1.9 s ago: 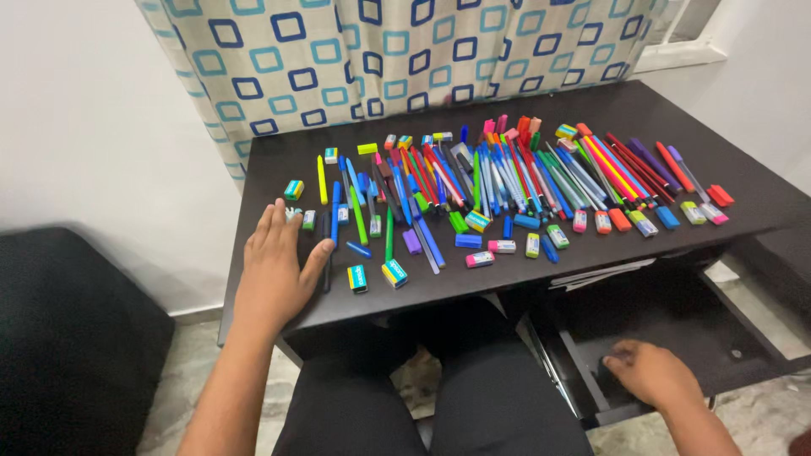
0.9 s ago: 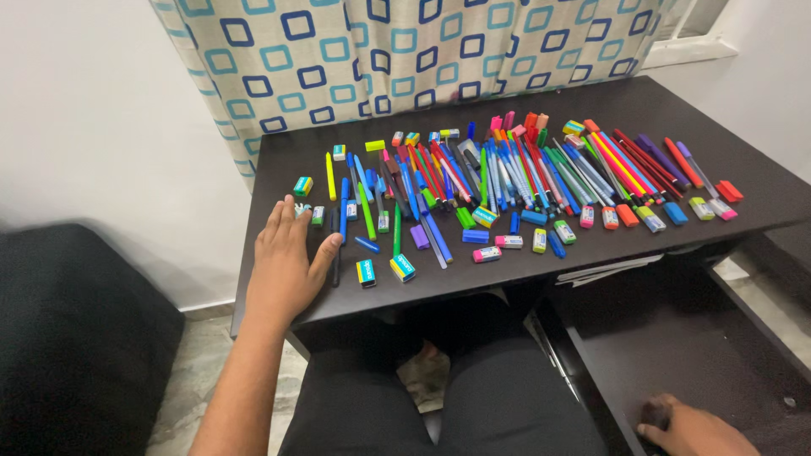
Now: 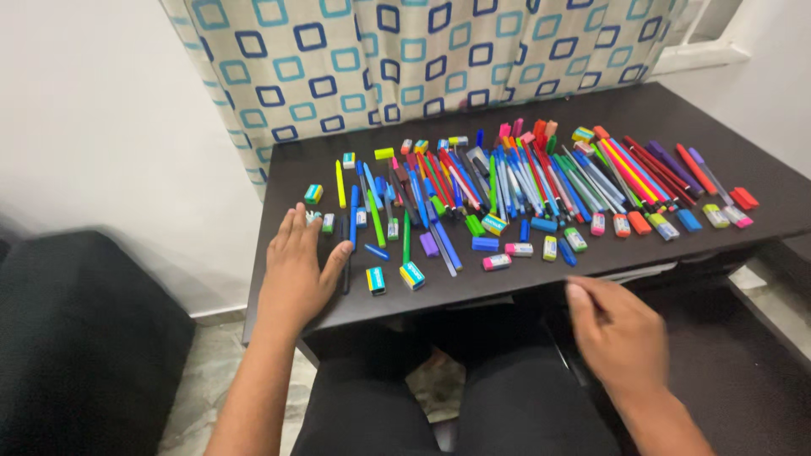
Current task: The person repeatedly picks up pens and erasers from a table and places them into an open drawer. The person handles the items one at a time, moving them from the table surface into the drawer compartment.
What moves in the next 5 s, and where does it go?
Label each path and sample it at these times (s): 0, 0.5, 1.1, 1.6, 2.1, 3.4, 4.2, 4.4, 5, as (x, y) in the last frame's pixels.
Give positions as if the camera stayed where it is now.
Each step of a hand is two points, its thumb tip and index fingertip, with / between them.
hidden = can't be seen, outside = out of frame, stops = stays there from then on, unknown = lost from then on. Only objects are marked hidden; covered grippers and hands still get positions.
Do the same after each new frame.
right hand: (571, 288)/(572, 277) (486, 273)/(508, 252) (488, 269)/(499, 252) (493, 270)/(501, 253) (498, 275)/(499, 254) (475, 282)/(459, 265) (449, 294)/(452, 273) (418, 295)/(423, 262) (410, 301)/(431, 273)

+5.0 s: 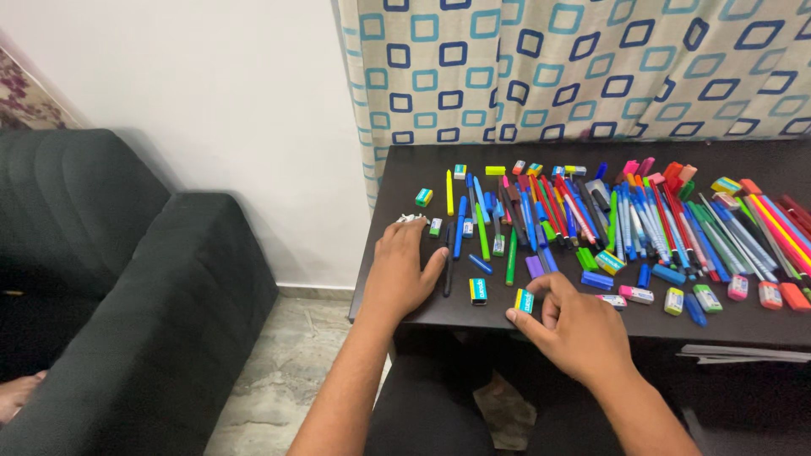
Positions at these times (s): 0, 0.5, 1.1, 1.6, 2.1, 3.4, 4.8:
left hand: (444, 251)/(421, 219) (424, 246)/(399, 213) (422, 249)/(399, 216) (425, 249)/(408, 221) (425, 250)/(409, 226) (425, 250)/(409, 229) (435, 239)/(442, 208)
right hand: (512, 316)/(536, 293) (516, 316)/(536, 292) (520, 305)/(540, 278) (523, 308)/(539, 288) (522, 312)/(534, 297) (539, 312)/(537, 274) (547, 317)/(537, 295)

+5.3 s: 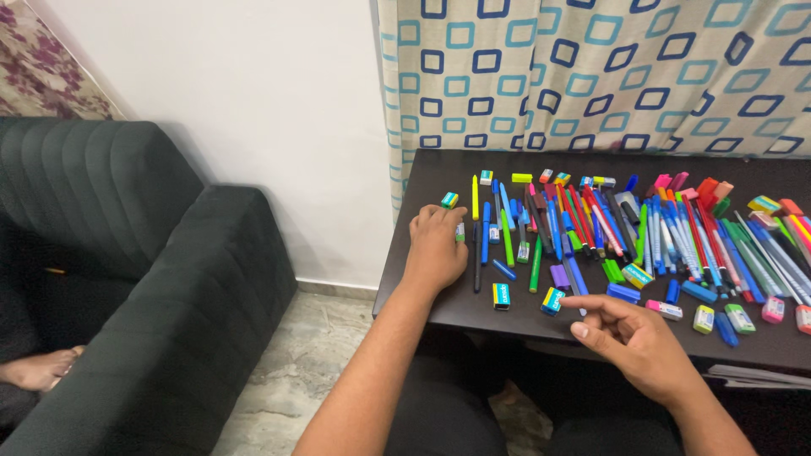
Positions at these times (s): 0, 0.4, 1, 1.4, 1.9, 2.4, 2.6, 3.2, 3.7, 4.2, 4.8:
green eraser with white sleeve: (460, 232) (460, 230) (463, 234) (463, 235) (464, 233) (467, 234) (466, 235) (504, 256) (724, 421) outside (744, 438)
left hand: (456, 242)/(462, 210) (463, 241)/(462, 206) (466, 246)/(461, 208) (467, 247)/(461, 208) (469, 246)/(463, 210) (472, 247)/(466, 211) (471, 248)/(465, 211) (505, 272)/(502, 233) (711, 448)/(741, 390) outside outside/(749, 427)
right hand: (575, 332)/(564, 309) (576, 332)/(565, 309) (583, 328)/(571, 298) (726, 288)/(619, 253) (750, 290)/(627, 252) (593, 348)/(591, 307) (563, 408)/(555, 372) (597, 397)/(585, 388) outside/(694, 428) outside (761, 450)/(759, 445)

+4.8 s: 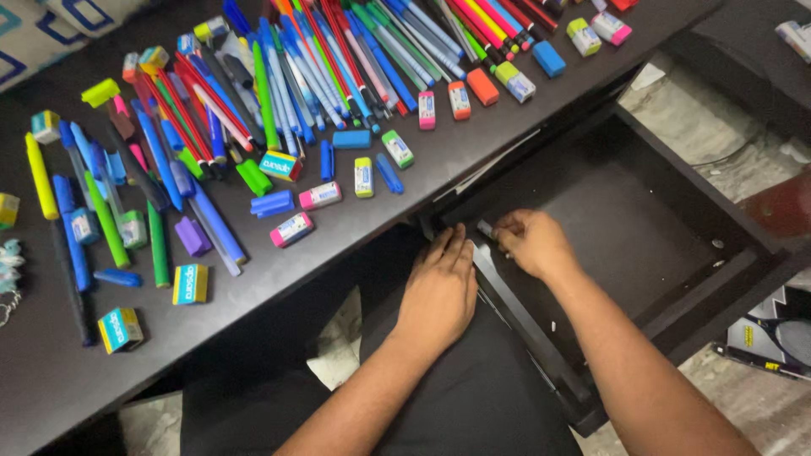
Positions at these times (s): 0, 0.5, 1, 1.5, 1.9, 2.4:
green eraser with white sleeve: (487, 229) (477, 227) (474, 230) (514, 206) (287, 348) outside
left hand: (472, 273)/(466, 241) (473, 279)/(463, 243) (469, 282)/(463, 243) (387, 379)/(374, 305) outside outside
right hand: (499, 233)/(500, 225) (488, 233)/(487, 227) (488, 233)/(486, 224) (523, 199)/(518, 203) (299, 363)/(291, 331) outside

